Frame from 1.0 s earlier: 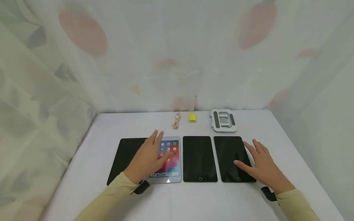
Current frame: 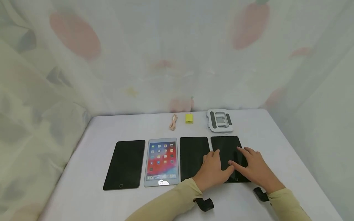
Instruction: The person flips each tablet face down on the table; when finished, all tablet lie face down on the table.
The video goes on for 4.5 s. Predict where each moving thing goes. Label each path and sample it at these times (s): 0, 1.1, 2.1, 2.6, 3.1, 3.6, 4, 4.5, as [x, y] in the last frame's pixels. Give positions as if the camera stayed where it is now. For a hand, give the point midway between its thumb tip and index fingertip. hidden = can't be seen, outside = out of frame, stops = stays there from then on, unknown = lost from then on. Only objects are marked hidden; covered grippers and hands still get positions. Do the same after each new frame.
black-screen space gray tablet: [231, 158] [231, 159] [229, 157] [226, 156] [223, 157] [219, 156] stops
left hand: [222, 159] [214, 153] [211, 149] [210, 147] [211, 146] stops
right hand: [231, 156] [231, 158] [228, 155] [225, 153] [219, 152] [216, 151] stops

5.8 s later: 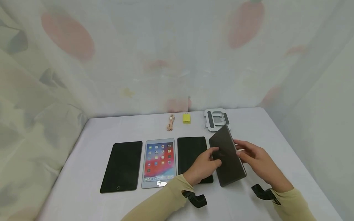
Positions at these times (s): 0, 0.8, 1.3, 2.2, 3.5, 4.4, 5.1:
left hand: [217, 156] [216, 157] [217, 157] [218, 159] [182, 160] [177, 153] [174, 149]
right hand: [232, 147] [239, 151] [238, 153] [237, 153] [195, 148] [194, 148] [192, 149]

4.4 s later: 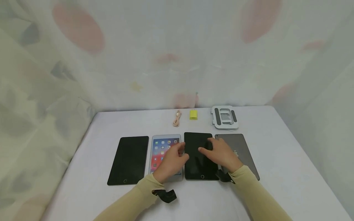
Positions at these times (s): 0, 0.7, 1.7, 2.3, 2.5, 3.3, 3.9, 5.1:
black-screen space gray tablet: [200, 155] [198, 154] [194, 154] [193, 154] [193, 153] [192, 154] [190, 154] [188, 154]
left hand: [183, 150] [180, 145] [177, 142] [177, 141] stops
right hand: [200, 145] [198, 146] [192, 148] [190, 147] [190, 147] [188, 146] [186, 146] [183, 147]

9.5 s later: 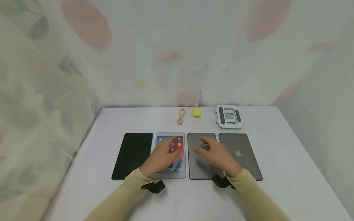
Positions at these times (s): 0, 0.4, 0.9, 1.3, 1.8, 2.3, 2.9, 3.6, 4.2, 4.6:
left hand: [175, 144] [160, 150] [159, 151] [154, 148] [152, 144] [150, 142] [148, 140] [146, 136] [150, 135] [150, 135]
right hand: [193, 145] [170, 146] [168, 149] [169, 149] [168, 149] [167, 149] [166, 149] [162, 149] [161, 147] [161, 146]

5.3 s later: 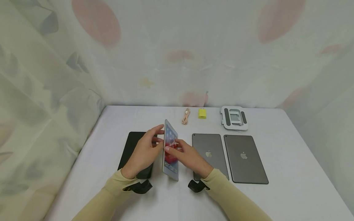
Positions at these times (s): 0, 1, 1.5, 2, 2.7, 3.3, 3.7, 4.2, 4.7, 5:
white-front gold tablet: [171, 150] [171, 151] [174, 150] [177, 151] [185, 153] [178, 156] [177, 156] stops
left hand: [159, 134] [162, 134] [168, 139] [169, 142] [168, 146] [166, 150] [164, 149] [161, 147] stops
right hand: [166, 144] [165, 144] [170, 140] [174, 139] [190, 145] [186, 150] [184, 150] [182, 154] stops

